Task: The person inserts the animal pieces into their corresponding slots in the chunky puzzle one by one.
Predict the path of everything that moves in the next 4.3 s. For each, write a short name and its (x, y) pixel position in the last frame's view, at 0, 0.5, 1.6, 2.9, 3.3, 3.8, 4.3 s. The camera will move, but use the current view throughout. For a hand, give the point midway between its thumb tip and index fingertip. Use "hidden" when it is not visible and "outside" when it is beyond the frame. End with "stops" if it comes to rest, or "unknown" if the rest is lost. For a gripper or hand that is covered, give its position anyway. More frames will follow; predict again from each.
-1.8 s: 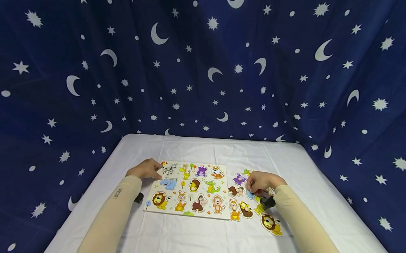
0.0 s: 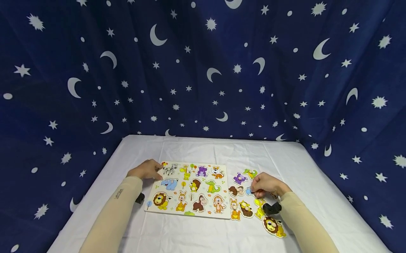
blue elephant puzzle piece: (251, 191) (251, 189) (250, 187) (232, 181) (226, 181) (220, 182) (216, 182)
right hand: (257, 194) (256, 192) (255, 188) (237, 182) (231, 182) (225, 183) (219, 182)

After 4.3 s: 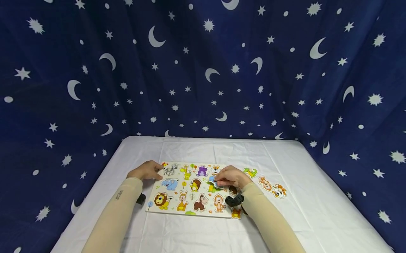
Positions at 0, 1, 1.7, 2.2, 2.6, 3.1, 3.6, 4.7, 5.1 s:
blue elephant puzzle piece: (216, 181) (205, 181) (199, 181) (193, 181) (189, 181) (186, 182) (182, 182) (175, 182) (172, 183)
right hand: (219, 181) (208, 181) (202, 182) (197, 180) (193, 181) (189, 182) (185, 182) (178, 182) (174, 183)

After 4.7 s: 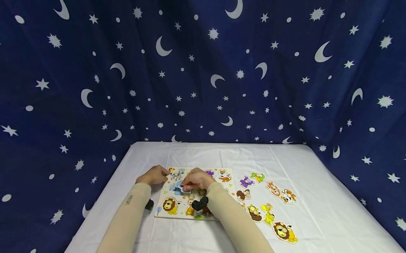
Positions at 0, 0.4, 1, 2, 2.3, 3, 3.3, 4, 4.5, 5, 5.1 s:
blue elephant puzzle piece: (182, 186) (179, 187) stops
right hand: (185, 187) (181, 188) (178, 189) (177, 189) (177, 189) (176, 190) (177, 190) (191, 185) (200, 192) (219, 200) (223, 203)

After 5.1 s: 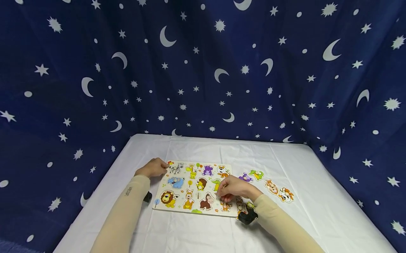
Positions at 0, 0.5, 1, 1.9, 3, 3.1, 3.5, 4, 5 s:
lion puzzle piece: (282, 231) (282, 231) (282, 231) (282, 231) (279, 228) (277, 227) (269, 223) (256, 213) (235, 201)
right hand: (222, 199) (242, 203) (264, 218) (287, 233) (286, 233) (285, 231) (276, 226) (262, 216) (237, 204)

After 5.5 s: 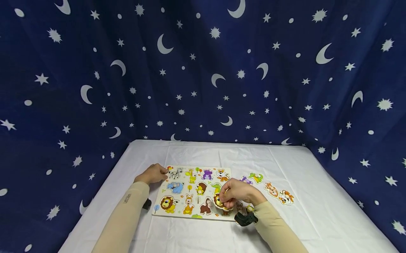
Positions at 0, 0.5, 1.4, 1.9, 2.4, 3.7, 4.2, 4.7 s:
lion puzzle piece: (222, 202) (211, 198) (195, 196) (185, 199) (179, 201) (169, 204) stops
right hand: (225, 205) (212, 200) (196, 198) (187, 201) (180, 202) (169, 205) stops

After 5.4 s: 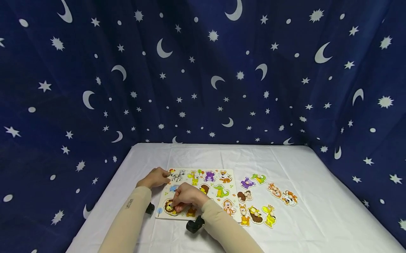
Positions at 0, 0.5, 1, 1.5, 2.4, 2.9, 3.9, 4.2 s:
right hand: (175, 208) (184, 206) (202, 200) (222, 200) (247, 205) (266, 211) (274, 220) (275, 218)

